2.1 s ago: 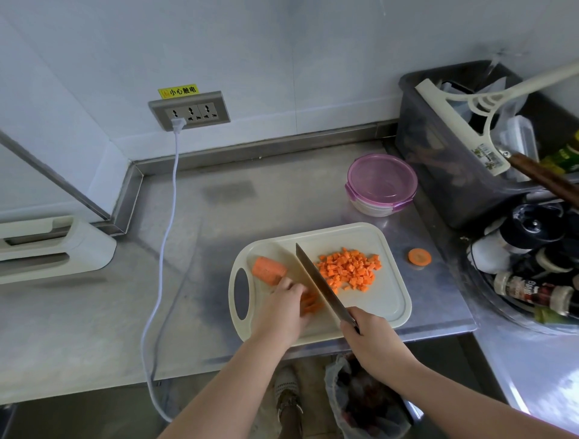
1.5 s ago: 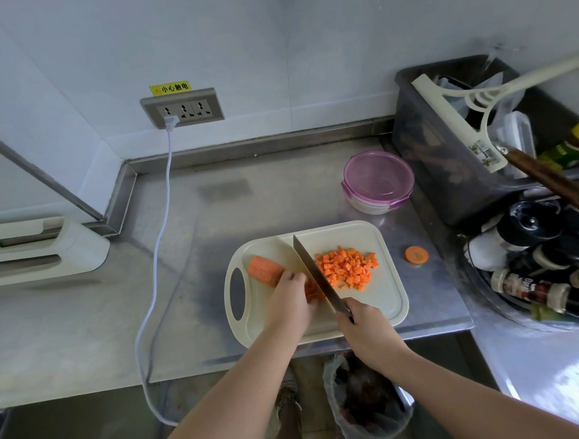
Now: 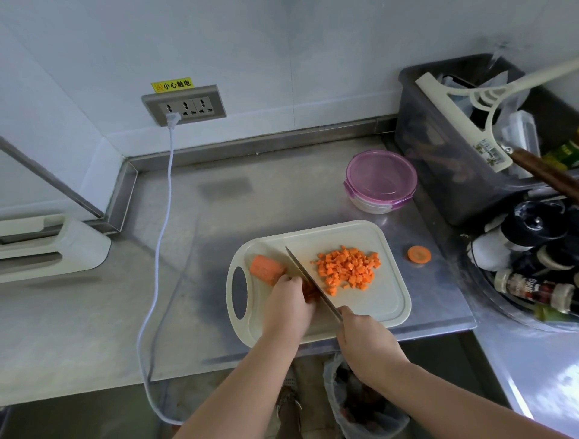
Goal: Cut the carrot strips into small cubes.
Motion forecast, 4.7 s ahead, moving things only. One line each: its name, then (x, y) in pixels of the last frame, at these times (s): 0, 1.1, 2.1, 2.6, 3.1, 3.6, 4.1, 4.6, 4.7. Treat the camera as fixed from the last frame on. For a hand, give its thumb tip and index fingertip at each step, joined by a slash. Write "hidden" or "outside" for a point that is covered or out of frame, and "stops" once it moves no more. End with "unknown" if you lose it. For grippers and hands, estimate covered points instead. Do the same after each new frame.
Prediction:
kitchen knife with black handle: (325, 296) (320, 298) (318, 302) (318, 302) (333, 287) (355, 270) (366, 281) (366, 274) (365, 274)
left hand: (311, 289)/(305, 283) (307, 288)/(302, 285) (303, 294)/(300, 290) (305, 291)/(299, 285) (313, 284)/(309, 278) (265, 248)/(278, 234) (324, 246)/(343, 236) (261, 274)/(277, 253) (262, 273)/(277, 252)
right hand: (345, 327)/(337, 311) (338, 328)/(332, 319) (333, 324)/(328, 326) (333, 333)/(329, 326) (348, 306)/(346, 314) (369, 285)/(364, 258) (377, 285)/(372, 270) (374, 283)/(378, 299) (373, 283)/(377, 299)

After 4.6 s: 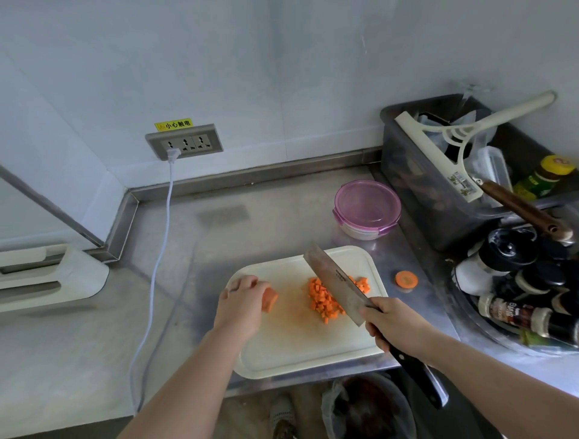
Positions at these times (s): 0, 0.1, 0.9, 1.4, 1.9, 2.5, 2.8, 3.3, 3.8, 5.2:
kitchen knife with black handle: (353, 300) (352, 300) (306, 317) (311, 309) (300, 320) (299, 321) (300, 321) (297, 320) (302, 311) (293, 319)
large carrot chunk: (264, 298) (265, 298) (276, 327) (276, 324) (286, 324) stops
left hand: (253, 301)/(269, 279) (255, 300)/(269, 278) (290, 331)/(277, 311) (291, 326)/(278, 306) (292, 321)/(288, 315) (291, 323)/(290, 320) (292, 319)/(287, 315) (287, 318)/(286, 309) (292, 320)/(288, 315) (286, 327)/(284, 324)
right hand: (361, 309)/(365, 325) (360, 309)/(364, 325) (323, 332)/(318, 334) (327, 324)/(328, 336) (315, 334)/(307, 325) (317, 339)/(318, 336) (327, 352)/(318, 330) (325, 350)/(315, 327) (313, 319)/(319, 325) (317, 345)/(309, 329)

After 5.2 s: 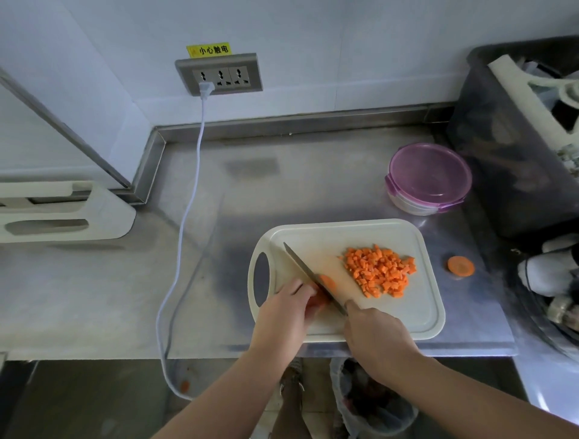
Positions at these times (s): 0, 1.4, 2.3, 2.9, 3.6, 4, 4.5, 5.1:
right hand: (351, 322)/(343, 303) (349, 324)/(342, 305) (357, 326)/(349, 311) (350, 322)/(342, 310) (353, 332)/(345, 314) (351, 331)/(340, 309) (343, 303)/(344, 306) (351, 333)/(342, 312)

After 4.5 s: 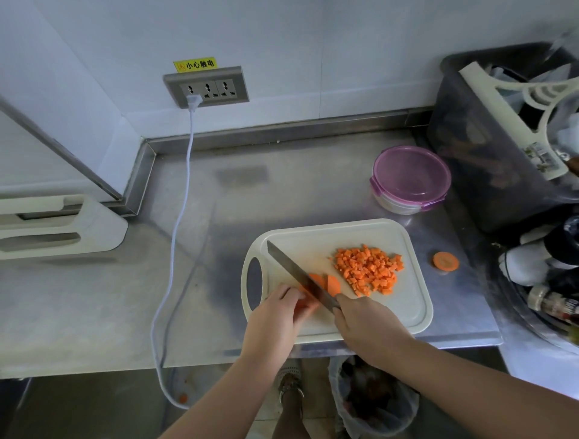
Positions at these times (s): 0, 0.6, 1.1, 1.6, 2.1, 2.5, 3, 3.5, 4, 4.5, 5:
kitchen knife with black handle: (317, 290) (314, 299) (310, 296) (314, 296) (309, 300) (308, 297) (311, 296) (308, 299) stops
large carrot chunk: (304, 300) (304, 306) (303, 304) (302, 308) stops
left hand: (313, 302)/(304, 302) (309, 303)/(303, 298) (308, 309)/(302, 307) (305, 306)/(299, 300) (304, 309)/(301, 301) (305, 311)/(299, 312) (306, 309)/(298, 308) (301, 315)/(297, 310) stops
right hand: (334, 302)/(335, 305) (343, 332)/(334, 312) (339, 323)/(329, 309) (332, 313)/(330, 314) (339, 331)/(328, 311) (338, 324)/(326, 308) (331, 312)/(330, 311) (337, 326)/(327, 311) (334, 321)/(326, 311) (333, 321)/(330, 318) (336, 326)/(328, 311)

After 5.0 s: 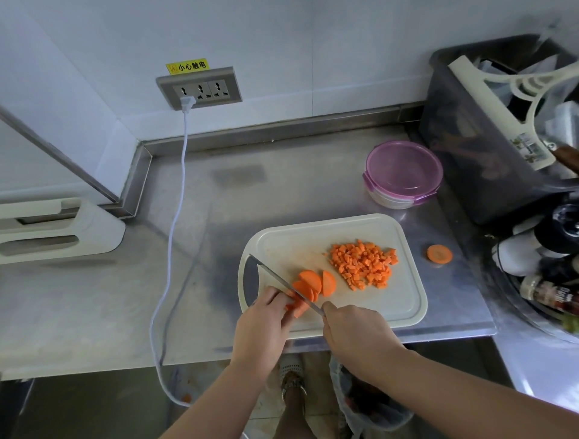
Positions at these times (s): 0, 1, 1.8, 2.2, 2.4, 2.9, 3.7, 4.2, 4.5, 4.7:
right hand: (332, 320)/(324, 306) (327, 311)/(324, 307) (330, 321)/(320, 306) (320, 304)/(324, 312) (323, 312)/(323, 314) (325, 325)/(320, 315) (320, 311)/(320, 311) stops

